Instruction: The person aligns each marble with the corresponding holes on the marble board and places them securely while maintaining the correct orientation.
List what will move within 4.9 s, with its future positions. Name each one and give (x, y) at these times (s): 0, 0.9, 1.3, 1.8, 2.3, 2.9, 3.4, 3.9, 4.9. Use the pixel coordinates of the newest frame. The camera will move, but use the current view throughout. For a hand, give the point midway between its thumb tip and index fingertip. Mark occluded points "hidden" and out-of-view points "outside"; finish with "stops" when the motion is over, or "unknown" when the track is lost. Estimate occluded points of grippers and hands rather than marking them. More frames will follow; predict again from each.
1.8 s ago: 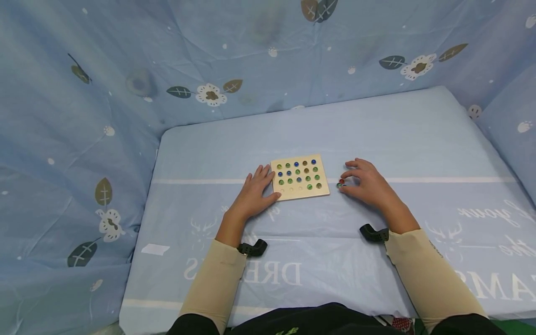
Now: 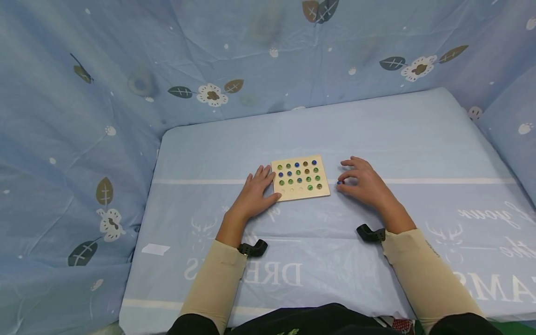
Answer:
blue marble: (339, 182) (305, 184) (301, 187) stops
right hand: (337, 186) (302, 189) (297, 191) (297, 190) (301, 189) (322, 185) (335, 187) (340, 188) unknown

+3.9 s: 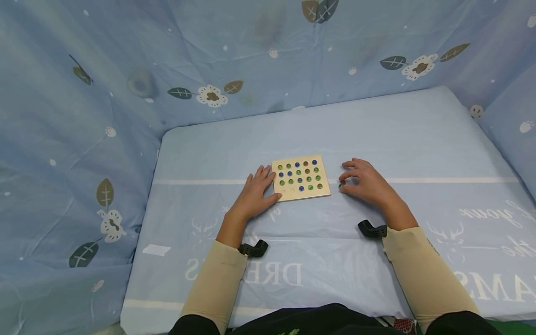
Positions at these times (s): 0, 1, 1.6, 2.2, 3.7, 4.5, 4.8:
green marble: (341, 185) hidden (336, 182) (321, 182) (294, 189) stops

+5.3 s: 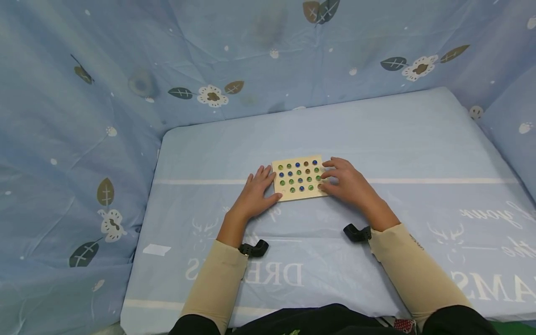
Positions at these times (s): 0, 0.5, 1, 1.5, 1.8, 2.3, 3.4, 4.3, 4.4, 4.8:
red marble: (344, 182) (344, 182) (345, 182) (345, 182) (344, 182) (340, 181) (300, 184) (284, 190) stops
right hand: (320, 185) (340, 184) (342, 187) (343, 186) (342, 185) (337, 185) (297, 188) (282, 192) stops

